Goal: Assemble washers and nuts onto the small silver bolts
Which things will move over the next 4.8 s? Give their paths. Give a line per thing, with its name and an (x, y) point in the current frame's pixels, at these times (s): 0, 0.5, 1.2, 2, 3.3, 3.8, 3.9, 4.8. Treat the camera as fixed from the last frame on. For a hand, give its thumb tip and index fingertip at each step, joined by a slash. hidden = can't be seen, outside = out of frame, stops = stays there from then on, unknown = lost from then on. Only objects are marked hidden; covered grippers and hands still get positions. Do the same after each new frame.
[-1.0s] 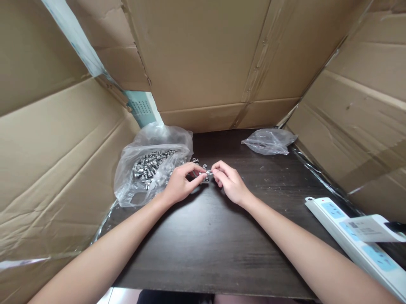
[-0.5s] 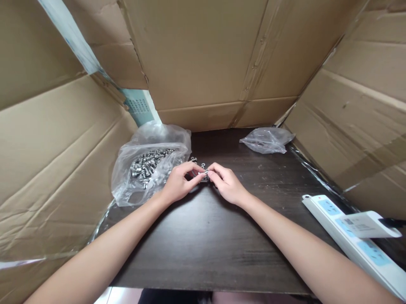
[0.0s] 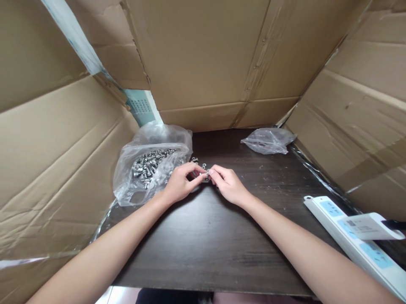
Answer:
right hand: (209, 169)/(213, 182) (207, 173)/(209, 178) stops

